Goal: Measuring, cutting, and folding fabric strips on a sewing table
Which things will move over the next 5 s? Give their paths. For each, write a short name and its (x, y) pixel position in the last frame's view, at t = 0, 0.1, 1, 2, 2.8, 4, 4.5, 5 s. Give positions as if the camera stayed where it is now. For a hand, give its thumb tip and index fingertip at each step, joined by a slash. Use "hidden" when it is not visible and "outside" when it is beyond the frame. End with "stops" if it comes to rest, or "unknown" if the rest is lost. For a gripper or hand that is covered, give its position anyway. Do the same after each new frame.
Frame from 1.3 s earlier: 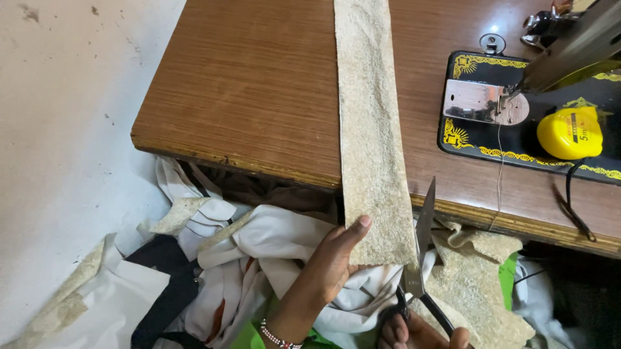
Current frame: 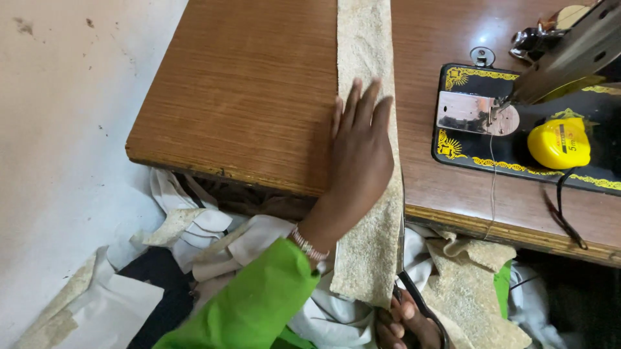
long beige fabric strip: (369, 145) (374, 146) (365, 140) (363, 131) (366, 137) (376, 166) (375, 169) (373, 172)
black-handled tailor scissors: (400, 269) (400, 271) (411, 228) (402, 275) (386, 217) (387, 220) (394, 193) (405, 150)
left hand: (374, 131)/(391, 100) (369, 115)/(377, 75) (362, 135)/(370, 100) (366, 140)/(370, 103) (361, 148)/(371, 114) (387, 97)/(380, 66) stops
right hand: (405, 306)/(400, 320) (401, 315)/(393, 315) (449, 266)/(404, 281) (445, 324)/(403, 333) (388, 254)/(376, 269) (399, 260)/(366, 268) (403, 216)/(379, 234) (448, 168)/(394, 194)

